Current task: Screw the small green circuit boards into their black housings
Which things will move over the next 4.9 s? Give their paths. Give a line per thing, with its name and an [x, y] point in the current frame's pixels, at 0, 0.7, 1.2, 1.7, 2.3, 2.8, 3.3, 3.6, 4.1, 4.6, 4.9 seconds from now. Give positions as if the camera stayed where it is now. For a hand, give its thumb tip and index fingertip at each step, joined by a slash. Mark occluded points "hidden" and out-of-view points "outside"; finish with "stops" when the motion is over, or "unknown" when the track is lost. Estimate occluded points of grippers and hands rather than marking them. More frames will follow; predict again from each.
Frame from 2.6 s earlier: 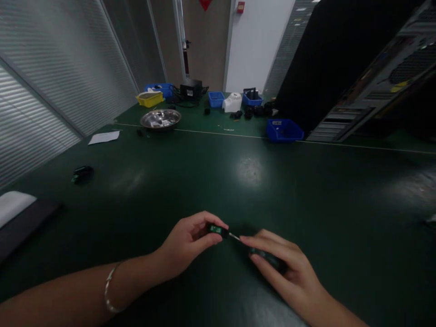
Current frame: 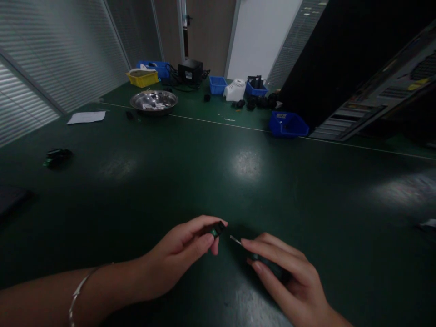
green-handled screwdriver: [264, 261] [260, 267] [259, 271] [265, 258] [256, 271] [258, 251] [250, 257] [245, 260] [258, 253] [261, 256] [264, 253]
small black housing: [218, 229] [217, 243] [213, 244] [218, 256] [213, 256] [217, 248] [215, 251] [214, 254] [215, 225] [96, 135] [119, 135]
small green circuit board: [215, 233] [215, 243] [213, 240] [220, 254] [229, 250] [236, 247] [226, 257] hidden hidden hidden hidden
left hand: [214, 236]/[227, 229] [216, 248]/[232, 243] [218, 248]/[231, 250] [223, 264]/[234, 265] [230, 276]/[231, 267] [227, 266]/[229, 255] [228, 267]/[231, 257] [229, 271]/[231, 261] [211, 219]/[221, 211] [93, 132]/[103, 134] [120, 135]/[127, 134]
right hand: [255, 263]/[239, 246] [250, 268]/[230, 249] [249, 272]/[229, 255] [251, 268]/[243, 243] [242, 272]/[241, 272] [240, 251]/[243, 252] [235, 257]/[237, 265] [230, 261]/[236, 269] [238, 257]/[244, 263] [244, 263]/[246, 266] [251, 261]/[245, 254]

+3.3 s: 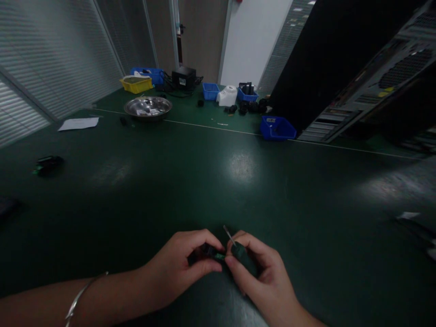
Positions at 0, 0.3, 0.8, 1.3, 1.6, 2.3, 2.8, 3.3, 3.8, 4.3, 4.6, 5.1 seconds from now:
green-handled screwdriver: [241, 254] [237, 257] [249, 250] [251, 253] [253, 249] [253, 238] [257, 247] [255, 246] stops
small black housing: [209, 252] [207, 254] [208, 226] [90, 142] [113, 141] [224, 215] [218, 221] [218, 224] [221, 225] [220, 226] [221, 226] [221, 219]
small green circuit board: [219, 256] hidden hidden hidden hidden hidden [218, 221] [218, 225] hidden hidden hidden hidden
left hand: [221, 266]/[224, 257] [222, 269]/[224, 260] [204, 220]/[214, 212] [87, 139]/[97, 141] [114, 141]/[122, 141] [223, 218]/[226, 213] [225, 231]/[229, 223] [225, 234]/[229, 227] [225, 223]/[230, 227] [225, 227]/[229, 227] [224, 225]/[229, 227] [225, 223]/[221, 214]
right hand: [227, 255]/[229, 263] [223, 259]/[228, 267] [230, 254]/[236, 261] [235, 260]/[238, 264] [241, 257]/[236, 252] [249, 242]/[239, 224] [248, 249]/[235, 233] [247, 249]/[236, 234] [244, 249]/[231, 234] stops

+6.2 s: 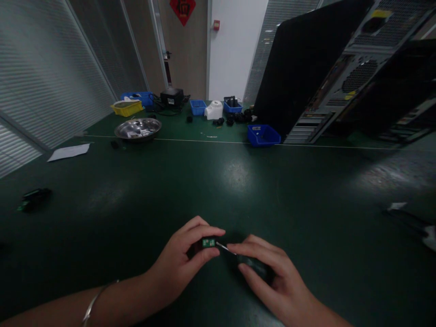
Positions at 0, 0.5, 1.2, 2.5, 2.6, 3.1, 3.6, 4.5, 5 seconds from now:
green-handled screwdriver: [248, 262] [248, 262] [249, 262] [252, 253] [253, 251] [250, 261] [248, 261] [248, 266] [249, 261]
small black housing: [208, 243] [215, 244] [214, 242] [179, 181] [207, 219] [208, 233] [208, 239] [210, 242] [208, 232]
small green circuit board: [208, 243] [214, 244] [213, 242] hidden hidden [207, 234] hidden hidden hidden
left hand: [217, 248]/[228, 235] [212, 240]/[229, 241] [211, 232]/[227, 239] [172, 181]/[176, 181] [205, 212]/[208, 211] [215, 242]/[218, 232] [214, 244]/[218, 239] [216, 247]/[220, 241] [211, 243]/[212, 230]
right hand: [242, 265]/[225, 251] [241, 266]/[225, 252] [241, 265]/[226, 251] [245, 257]/[233, 239] [246, 256]/[236, 236] [242, 262]/[225, 246] [240, 264]/[222, 246] [239, 268]/[221, 253] [241, 265]/[225, 249]

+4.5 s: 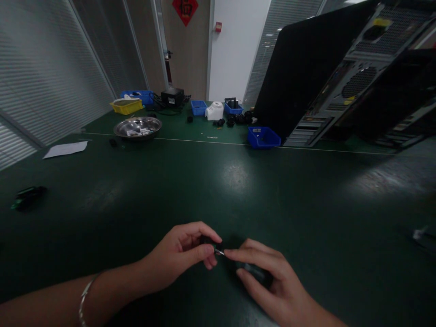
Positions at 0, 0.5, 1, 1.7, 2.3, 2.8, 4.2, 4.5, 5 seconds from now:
green-handled screwdriver: [249, 269] [251, 265] [250, 264] [249, 264] [250, 267] [250, 268] [249, 288] [241, 275] [251, 268]
small black housing: [211, 244] [209, 234] [205, 227] [209, 242] [209, 246] [213, 244] [210, 264] [205, 233] [219, 260]
small green circuit board: hidden hidden hidden hidden [210, 246] hidden hidden [226, 273] [232, 266]
left hand: [218, 250]/[221, 243] [212, 246]/[213, 232] [209, 240]/[214, 230] [211, 249]/[226, 234] [213, 249]/[226, 242] [215, 246]/[228, 244] [225, 290]/[225, 272] [209, 236]/[217, 228] [224, 260]/[225, 249]
right hand: [240, 271]/[222, 256] [243, 268]/[227, 251] [242, 267]/[228, 249] [242, 266]/[226, 248] [241, 269]/[224, 252] [240, 270]/[223, 255] [238, 293]/[226, 277] [232, 280]/[221, 267] [236, 275]/[230, 263]

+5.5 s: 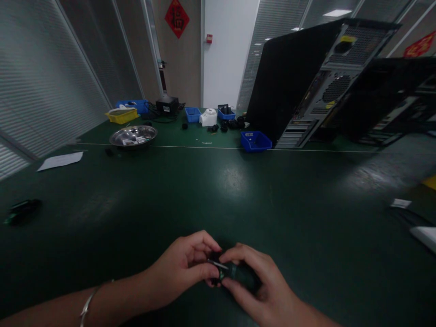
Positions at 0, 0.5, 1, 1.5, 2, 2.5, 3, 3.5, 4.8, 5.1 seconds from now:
green-handled screwdriver: [240, 274] [236, 275] [243, 262] [242, 263] [245, 267] [248, 288] [247, 285] [236, 309] [242, 293] [242, 290]
small black housing: [215, 266] [212, 263] [106, 167] [103, 168] [125, 181] [184, 235] [199, 250] [212, 288] [62, 184] [70, 183]
left hand: [222, 273]/[222, 257] [223, 276]/[230, 261] [106, 158]/[108, 154] [99, 158]/[100, 156] [126, 168]/[129, 164] [186, 230]/[197, 219] [201, 254]/[209, 229] [221, 314]/[224, 274] [63, 171]/[64, 167] [74, 170]/[74, 167]
right hand: [227, 282]/[220, 268] [224, 284]/[215, 266] [230, 267]/[223, 254] [230, 269]/[224, 260] [232, 273]/[226, 260] [234, 292]/[227, 281] [232, 288]/[226, 278] [223, 307]/[215, 300] [228, 292]/[218, 281] [229, 292]/[220, 279]

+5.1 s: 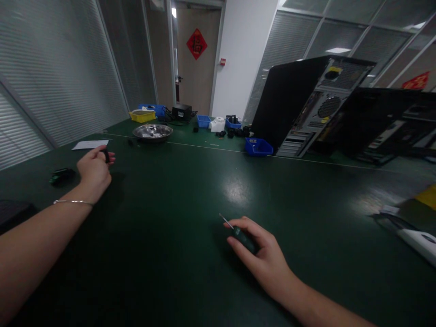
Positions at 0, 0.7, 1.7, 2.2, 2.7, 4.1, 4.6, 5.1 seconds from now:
green-handled screwdriver: [241, 237] [241, 233] [246, 202] [237, 211] [238, 221] [245, 218] stops
small black housing: [106, 156] hidden [209, 198] [209, 208] [208, 213] [212, 203] [212, 199] [214, 211]
small green circuit board: hidden hidden [208, 198] [211, 209] [211, 213] [208, 200] [210, 202] [213, 211]
right hand: [231, 239]/[224, 229] [230, 237]/[226, 227] [239, 204]/[231, 194] [232, 216]/[222, 203] [230, 222]/[219, 214] [236, 221]/[225, 211] [239, 219]/[230, 209] [241, 218]/[232, 206]

